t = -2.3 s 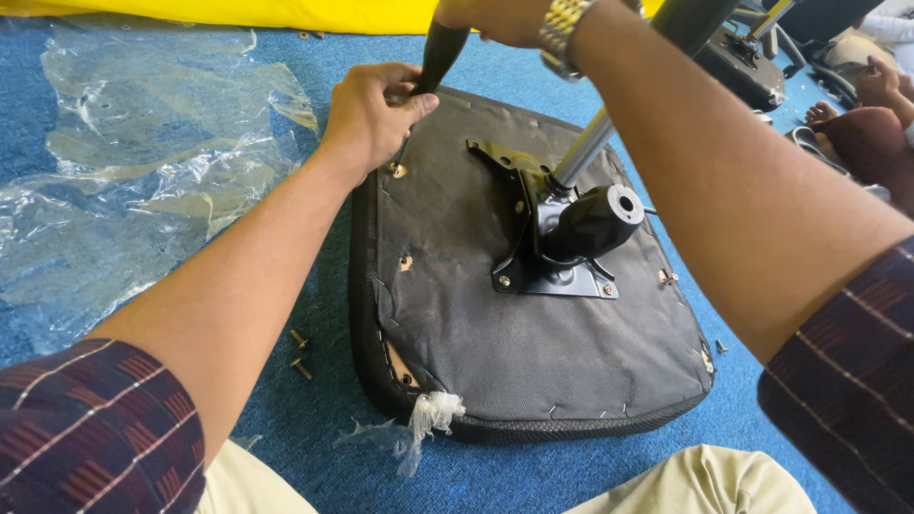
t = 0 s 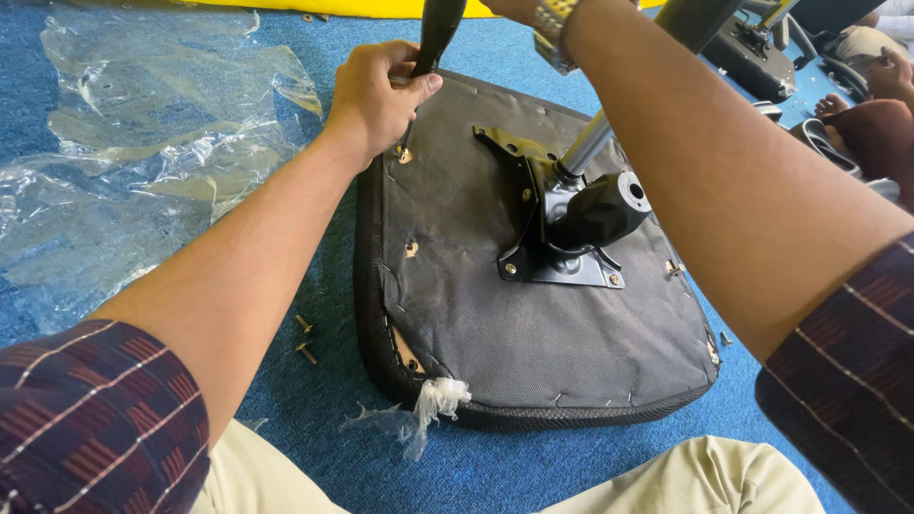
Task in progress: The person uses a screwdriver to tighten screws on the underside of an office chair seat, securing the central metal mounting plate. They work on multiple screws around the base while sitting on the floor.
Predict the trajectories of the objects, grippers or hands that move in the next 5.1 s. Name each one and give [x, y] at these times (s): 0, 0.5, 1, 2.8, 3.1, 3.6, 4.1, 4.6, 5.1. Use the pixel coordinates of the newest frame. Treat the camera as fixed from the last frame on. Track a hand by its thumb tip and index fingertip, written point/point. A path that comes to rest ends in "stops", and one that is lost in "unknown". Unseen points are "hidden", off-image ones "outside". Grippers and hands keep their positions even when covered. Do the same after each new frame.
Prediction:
left hand: [439, 79]/[433, 66] [441, 81]/[436, 69] [440, 79]/[434, 64] [441, 79]/[435, 63] [444, 85]/[430, 80] [450, 82]/[432, 82] [454, 79]/[444, 69] [452, 85]/[438, 81] [407, 154]/[405, 128]

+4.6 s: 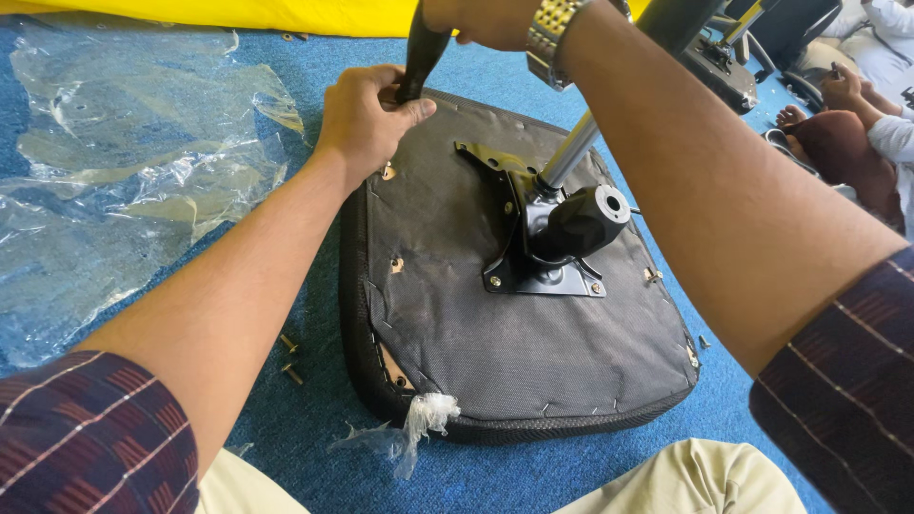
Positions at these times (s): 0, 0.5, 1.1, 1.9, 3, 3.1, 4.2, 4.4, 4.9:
black-handled screwdriver: [411, 86] [413, 91] [425, 92] [487, 233] [554, 348] [555, 349] [558, 350] [558, 353] [726, 338]
office chair seat with base: [527, 243] [527, 243] [527, 243] [527, 243] [527, 243] [527, 243] [546, 231] [548, 235] [537, 224]
left hand: [433, 104]/[420, 100] [392, 170]/[389, 145] [396, 168]/[383, 166] [398, 188]/[392, 173] [298, 338]/[271, 311] [294, 338]/[271, 310] [410, 327]/[391, 334] [410, 326]/[391, 335] [398, 318]/[386, 330]
right hand: [430, 11]/[448, 24] [424, 36]/[418, 6] [440, 42]/[466, 44] [519, 249]/[508, 232] [534, 383]/[544, 376] [533, 384]/[543, 376] [528, 396]/[544, 372] [527, 396]/[543, 376] [692, 334]/[696, 348]

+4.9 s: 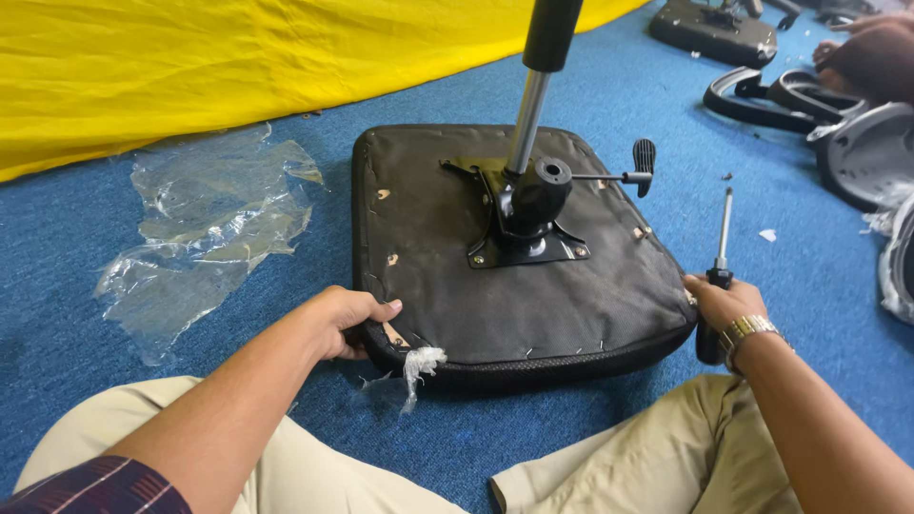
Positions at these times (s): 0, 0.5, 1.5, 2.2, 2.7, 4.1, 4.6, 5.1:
black-handled screwdriver: [718, 278] [688, 285] [655, 309] [660, 327] [754, 280] [748, 303] [765, 298] [773, 262]
office chair seat with base: [517, 217] [515, 218] [497, 212] [516, 214] [532, 219] stops
left hand: [398, 305]/[392, 318] [384, 294]/[378, 294] [370, 259]/[350, 261] [373, 253]/[335, 242] [484, 292]/[454, 260] [599, 363]/[589, 322] [686, 355]/[679, 324] [791, 290]/[768, 235]
right hand: [683, 282]/[696, 296] [667, 297]/[684, 309] [630, 310]/[655, 328] [633, 328]/[651, 350] [775, 305]/[755, 278] [770, 270]/[806, 261] [772, 287]/[754, 227] [783, 257]/[762, 217]

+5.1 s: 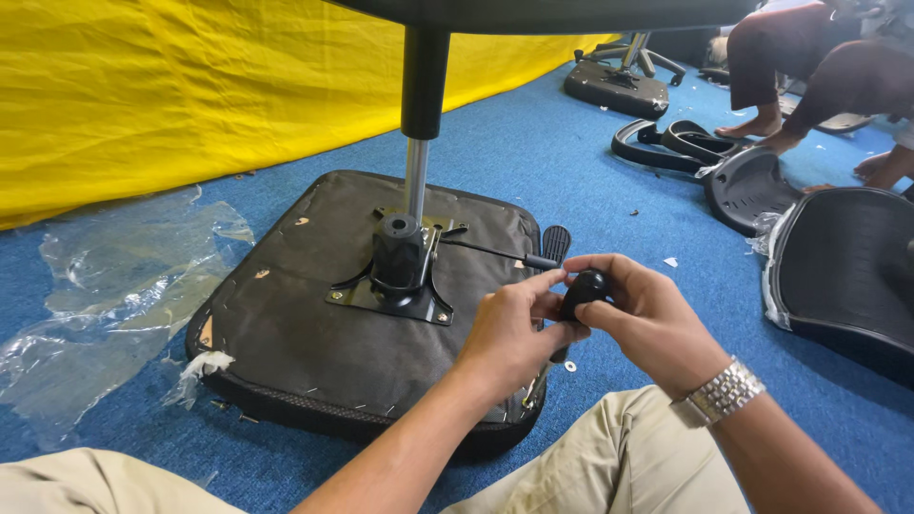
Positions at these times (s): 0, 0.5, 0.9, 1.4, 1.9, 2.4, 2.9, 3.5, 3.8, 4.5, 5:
black-handled screwdriver: [574, 306] [574, 324] [570, 337] [550, 342] [577, 351] [567, 339] [564, 346] [564, 343] [571, 347] [544, 357] [542, 354]
left hand: [588, 332]/[575, 280] [572, 342]/[570, 305] [542, 381]/[544, 361] [560, 379]/[547, 373] [555, 395]/[553, 382] [557, 394]/[542, 384] [557, 396]/[545, 384] [550, 391]/[557, 383] [551, 389]/[558, 384] [529, 413]/[529, 397] [518, 401]/[511, 393]
right hand: [572, 301]/[565, 263] [586, 285]/[588, 266] [588, 289]/[563, 251] [566, 282]/[551, 265] [580, 290]/[598, 281] [587, 318]/[602, 291] [569, 314]/[580, 302] [556, 301]/[574, 298] [565, 304]/[580, 290] [540, 326]/[545, 287] [527, 315]/[549, 311]

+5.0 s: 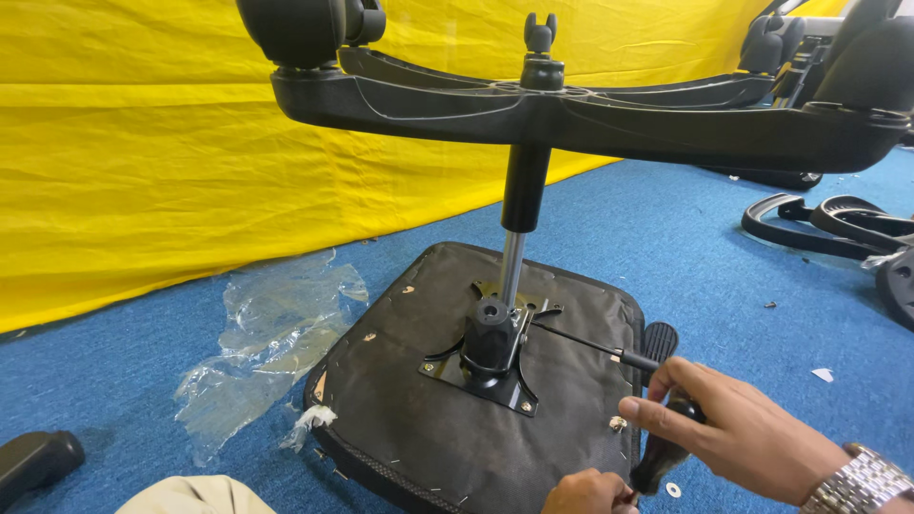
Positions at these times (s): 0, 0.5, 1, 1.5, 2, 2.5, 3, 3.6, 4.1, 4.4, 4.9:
black-handled screwdriver: [656, 464] [638, 451] [648, 457] [643, 454] [657, 458] [660, 450] [658, 442] [668, 451] [674, 461] stops
left hand: [635, 505]/[627, 493] [632, 494]/[623, 491] [636, 498]/[624, 495] [644, 501]/[638, 492] [651, 510]/[644, 499] [655, 502]/[648, 492] [654, 494]/[647, 485] [667, 505]/[660, 492] outside/[657, 501] [677, 511]/[668, 501] [682, 512]/[674, 506]
right hand: [638, 417]/[668, 415] [634, 422]/[633, 400] [652, 423]/[636, 394] [648, 417]/[635, 392] [671, 422]/[644, 389] [673, 404]/[654, 372] [672, 393]/[652, 363] [671, 395]/[672, 379] [688, 394]/[679, 373] [702, 398]/[696, 377] [689, 416]/[678, 364]

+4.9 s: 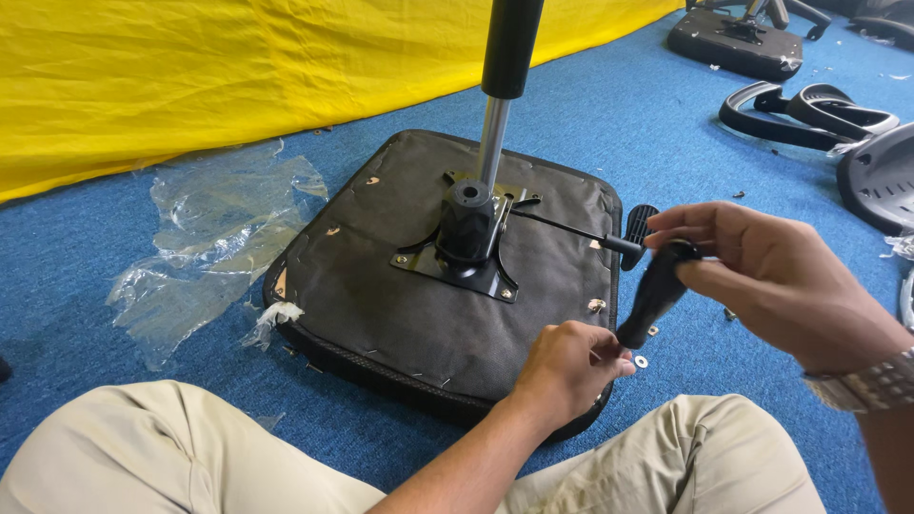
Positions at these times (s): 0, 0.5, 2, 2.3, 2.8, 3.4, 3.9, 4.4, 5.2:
black-handled screwdriver: [640, 318] [658, 326] [676, 324] [663, 318] [692, 294] [676, 311] [658, 327] [654, 332] [667, 301]
metal screw: hidden [600, 387] [613, 389] [610, 392] [560, 365] hidden hidden hidden hidden
left hand: [634, 367]/[626, 363] [610, 395]/[617, 379] [624, 405]/[612, 389] [628, 403]/[600, 391] [576, 376]/[550, 363] [417, 432]/[417, 420] [346, 387]/[355, 375] [263, 355]/[258, 354] [339, 417]/[345, 415]
right hand: [661, 272]/[651, 227] [686, 278]/[671, 237] [694, 293]/[712, 217] [679, 294]/[693, 238] [770, 268]/[779, 228] [738, 282]/[767, 266] [720, 296]/[747, 279] [716, 300]/[739, 281] [721, 267]/[756, 245]

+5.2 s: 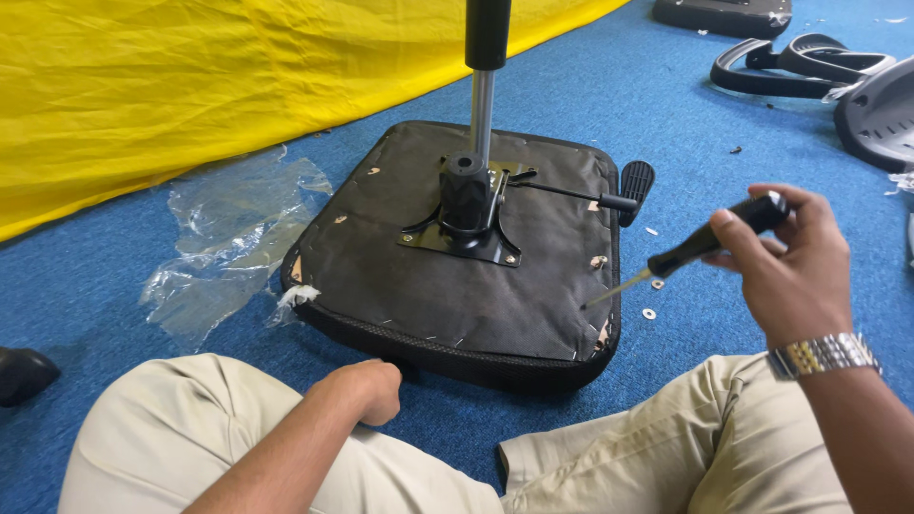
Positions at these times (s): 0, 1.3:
black-handled screwdriver: [673, 258] [652, 189]
left hand: [371, 401]/[377, 400] [629, 240]/[629, 241]
right hand: [721, 218]/[754, 194] [661, 150]/[668, 114]

